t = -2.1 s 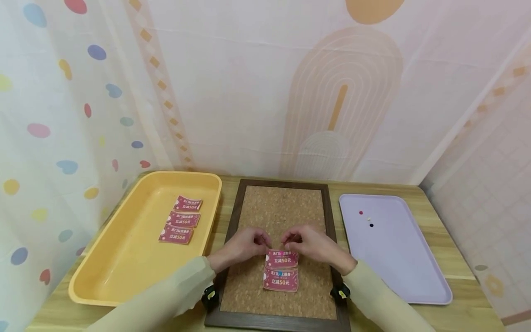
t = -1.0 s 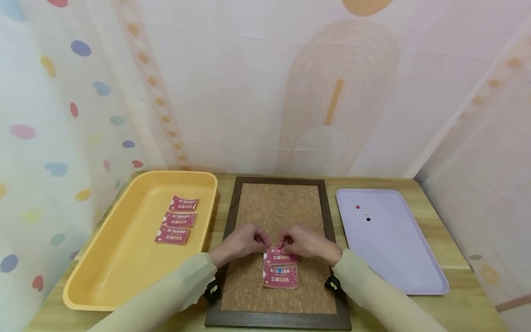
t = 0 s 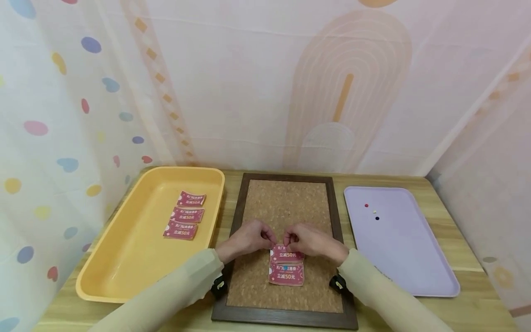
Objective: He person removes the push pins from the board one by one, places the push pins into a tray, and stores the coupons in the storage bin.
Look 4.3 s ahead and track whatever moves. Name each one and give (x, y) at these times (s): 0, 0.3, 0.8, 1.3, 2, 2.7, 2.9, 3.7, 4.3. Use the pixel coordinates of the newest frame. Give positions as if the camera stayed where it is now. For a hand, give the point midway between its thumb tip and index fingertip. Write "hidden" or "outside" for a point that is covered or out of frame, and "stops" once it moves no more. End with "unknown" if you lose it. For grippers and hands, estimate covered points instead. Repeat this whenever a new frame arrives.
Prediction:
pink paper coupon: (287, 254) (287, 254) (287, 254) (287, 254) (287, 254) (287, 253) (286, 252) (279, 237) (257, 230)
pink push pin: (287, 246) (287, 246) (287, 246) (287, 246) (287, 246) (291, 244) (292, 238) (300, 225) (315, 222)
left hand: (262, 245) (262, 245) (262, 245) (262, 244) (262, 245) (262, 244) (261, 243) (253, 227) (231, 221)
right hand: (275, 247) (275, 246) (275, 246) (276, 246) (277, 246) (278, 241) (280, 234) (288, 224) (304, 222)

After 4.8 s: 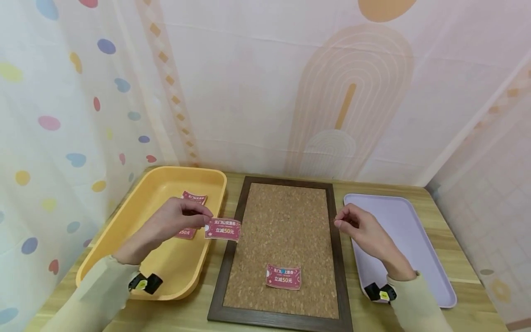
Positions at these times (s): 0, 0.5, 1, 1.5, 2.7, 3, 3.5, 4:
pink paper coupon: (223, 230) (197, 232) (185, 235) (179, 236) (175, 243) stops
pink push pin: (335, 222) (351, 221) (366, 221) (379, 228) (381, 238) stops
left hand: (200, 219) (176, 222) (167, 224) (160, 227) (156, 231) (168, 213) (208, 216) (241, 234)
right hand: (323, 223) (339, 221) (355, 220) (367, 226) (367, 234) (359, 226) (343, 227) (325, 229)

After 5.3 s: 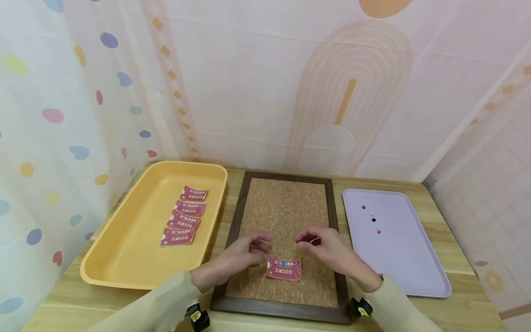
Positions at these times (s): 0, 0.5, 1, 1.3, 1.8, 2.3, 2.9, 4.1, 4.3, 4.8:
pink paper coupon: (284, 269) (284, 269) (284, 269) (284, 269) (284, 269) (284, 269) (284, 269) (283, 265) (282, 263) (269, 254)
blue push pin: (283, 264) (283, 264) (283, 264) (283, 264) (282, 263) (281, 262) (282, 262) (293, 248) (296, 244) (306, 238)
left hand: (258, 248) (260, 249) (262, 251) (259, 255) (256, 259) (256, 259) (256, 259) (259, 253) (258, 250) (245, 239)
right hand: (284, 242) (274, 251) (270, 258) (271, 260) (272, 262) (272, 262) (273, 262) (283, 246) (286, 243) (296, 237)

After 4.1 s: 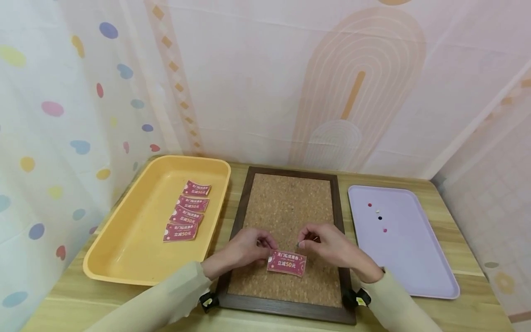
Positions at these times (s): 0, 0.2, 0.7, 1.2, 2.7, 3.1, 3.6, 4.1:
pink paper coupon: (286, 263) (285, 261) (273, 252) (245, 234) (183, 232) (177, 236) (174, 238) (175, 243)
blue push pin: (297, 246) (300, 242) (310, 237) (328, 229) (360, 221) (373, 221) (380, 225) (382, 233)
left hand: (262, 250) (261, 248) (248, 237) (220, 222) (164, 220) (158, 225) (155, 227) (154, 232)
right hand: (287, 244) (289, 241) (300, 235) (316, 229) (348, 221) (360, 221) (366, 223) (367, 231)

